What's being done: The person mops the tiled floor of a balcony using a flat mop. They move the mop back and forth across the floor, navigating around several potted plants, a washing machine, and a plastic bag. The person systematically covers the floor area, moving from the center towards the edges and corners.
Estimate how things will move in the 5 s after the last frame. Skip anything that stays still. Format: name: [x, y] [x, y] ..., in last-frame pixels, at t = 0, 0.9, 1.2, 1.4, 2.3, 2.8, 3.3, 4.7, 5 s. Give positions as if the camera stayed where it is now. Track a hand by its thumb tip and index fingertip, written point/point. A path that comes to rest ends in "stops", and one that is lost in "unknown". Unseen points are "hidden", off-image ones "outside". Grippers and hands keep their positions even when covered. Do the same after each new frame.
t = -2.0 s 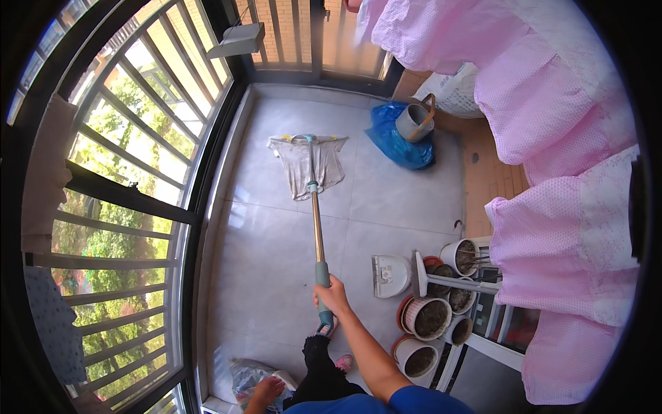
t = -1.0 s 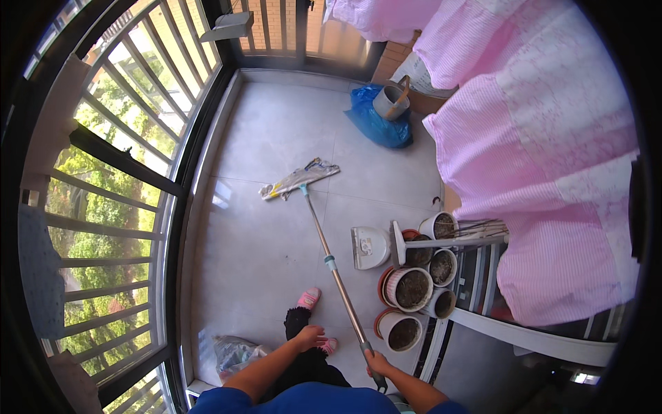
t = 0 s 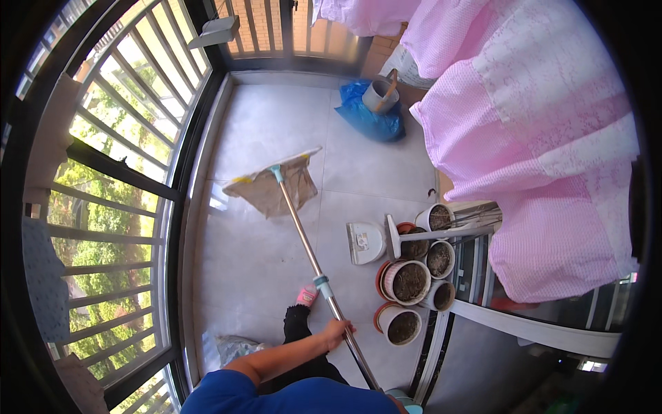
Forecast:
flat mop with cloth and teal grip: [322, 283] [304, 188] [322, 252] [331, 287] [277, 125] [295, 157] [324, 243] [338, 231] [331, 299]
left hand: [350, 321]/[350, 322] [320, 237]/[320, 241] [348, 308]/[345, 308] [358, 342]/[356, 343] [249, 285]/[249, 283] [244, 308]/[245, 306] [325, 308]/[325, 310] [344, 273]/[343, 275] [346, 334]/[345, 336]
right hand: [381, 398]/[378, 395] [322, 278]/[322, 278] [352, 351]/[353, 350] [366, 381]/[367, 379] [294, 171]/[295, 171] [326, 222]/[328, 215] [363, 331]/[367, 319] [343, 334]/[344, 325] [359, 395]/[360, 383]

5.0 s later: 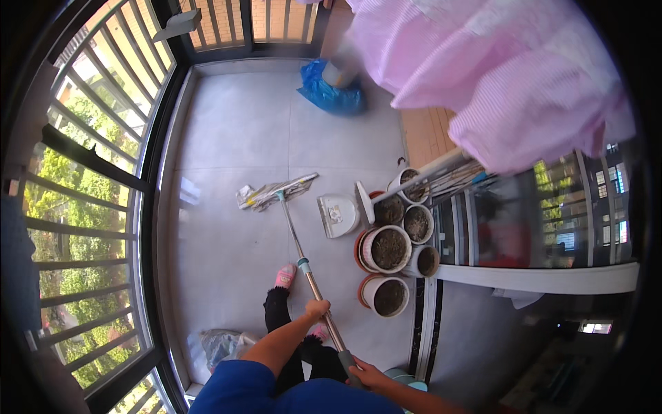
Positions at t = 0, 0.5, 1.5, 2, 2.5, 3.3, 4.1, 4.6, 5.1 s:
flat mop with cloth and teal grip: [304, 265] [312, 341] [287, 312] [323, 327] [264, 341] [260, 287] [302, 290] [264, 248] [327, 315]
left hand: [327, 305]/[327, 307] [351, 365]/[347, 367] [329, 324]/[329, 331] [373, 312]/[380, 314] [294, 302]/[301, 302] [313, 274]/[321, 279] [354, 298]/[355, 309] [297, 268]/[296, 276] [358, 337]/[356, 346]
right hand: [350, 369]/[350, 356] outside/[390, 405] [391, 364]/[384, 371] [465, 340]/[447, 335] [329, 309]/[330, 314] [400, 297]/[381, 300] [430, 336]/[429, 349] [344, 325]/[338, 334] [403, 387]/[398, 394]

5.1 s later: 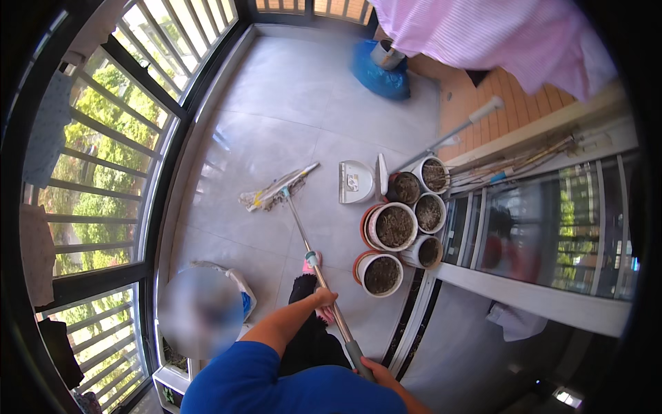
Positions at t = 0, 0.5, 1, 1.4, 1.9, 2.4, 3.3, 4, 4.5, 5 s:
flat mop with cloth and teal grip: [311, 259] [319, 292] [305, 216] [317, 284] [329, 339] [300, 314] [362, 381] outside outside [311, 383]
left hand: [337, 296]/[331, 305] [341, 326]/[337, 329] [314, 247]/[310, 251] [333, 315]/[328, 320] [347, 358]/[345, 362] [323, 327]/[323, 333] [395, 361]/[402, 363] [321, 393]/[331, 391] [299, 407]/[306, 403] [347, 351]/[351, 350]
right hand: [362, 360]/[355, 367] [367, 393]/[361, 395] [324, 320]/[318, 326] [350, 382]/[345, 387] outside [369, 397]/[361, 386] [473, 407]/[462, 396] outside outside [379, 397]/[376, 392]

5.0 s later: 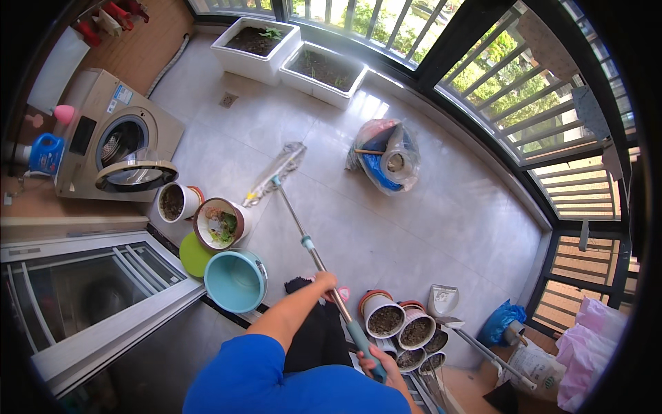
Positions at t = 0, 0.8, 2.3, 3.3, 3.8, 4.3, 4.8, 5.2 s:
flat mop with cloth and teal grip: [307, 243] [275, 216] [323, 253] [264, 197] [347, 301] [349, 310] [372, 293] [449, 303]
left hand: [325, 283]/[327, 288] [328, 248]/[329, 256] [369, 301]/[366, 303] [293, 237]/[296, 249] [368, 334]/[366, 347] [369, 334]/[374, 346] [389, 308]/[391, 313] [458, 323]/[461, 327]
right hand: [370, 349]/[357, 341] [393, 336]/[378, 317] [393, 361]/[387, 355] [317, 299]/[311, 291] [392, 399]/[386, 389] outside/[405, 394] [448, 364]/[436, 351] [504, 372]/[493, 364]

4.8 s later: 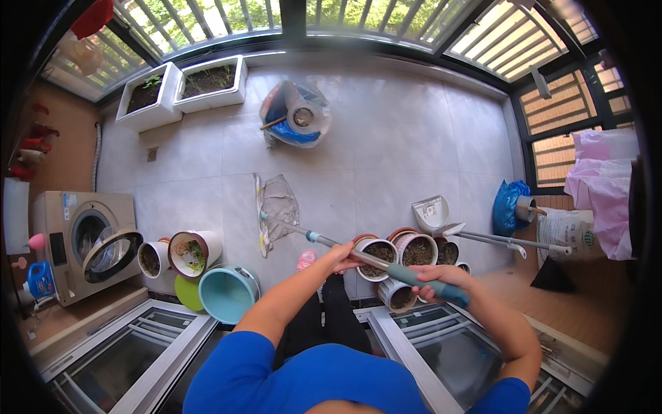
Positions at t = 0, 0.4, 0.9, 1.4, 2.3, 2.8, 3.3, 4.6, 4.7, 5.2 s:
flat mop with cloth and teal grip: [313, 237] [404, 214] [421, 216] [351, 246] [354, 245] [431, 208] [436, 198] [432, 194] [431, 204] [458, 173]
left hand: [353, 248]/[359, 252] [438, 233]/[446, 236] [454, 248]/[452, 255] [382, 267]/[384, 274] [395, 248]/[400, 251] [464, 224]/[467, 232] [460, 221]/[464, 226] [419, 236]/[412, 237] [418, 250]/[411, 250] [441, 217]/[438, 222]
right hand: [421, 278]/[406, 270] [508, 264]/[492, 260] [523, 304]/[508, 289] [459, 319]/[443, 300] [471, 266]/[454, 263] [532, 251]/[518, 252] [539, 239]/[522, 237] [446, 290]/[435, 281] [442, 305]/[430, 296] [499, 266]/[482, 261]

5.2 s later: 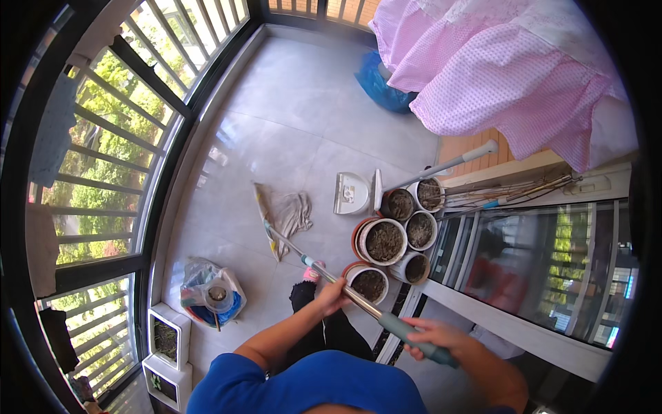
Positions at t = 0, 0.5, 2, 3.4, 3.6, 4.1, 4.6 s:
flat mop with cloth and teal grip: [307, 261] [342, 218] [415, 282] [406, 270] [418, 276] [427, 312] [385, 322]
left hand: [347, 279]/[351, 284] [379, 230]/[382, 235] [449, 320]/[448, 327] [430, 291]/[429, 297] [446, 303]/[446, 310] [450, 337]/[453, 345] [387, 303]/[387, 299]
right hand: [412, 337]/[402, 321] [451, 252]/[437, 251] outside/[489, 405] [471, 379]/[468, 358] [484, 400]/[482, 377] outside outside

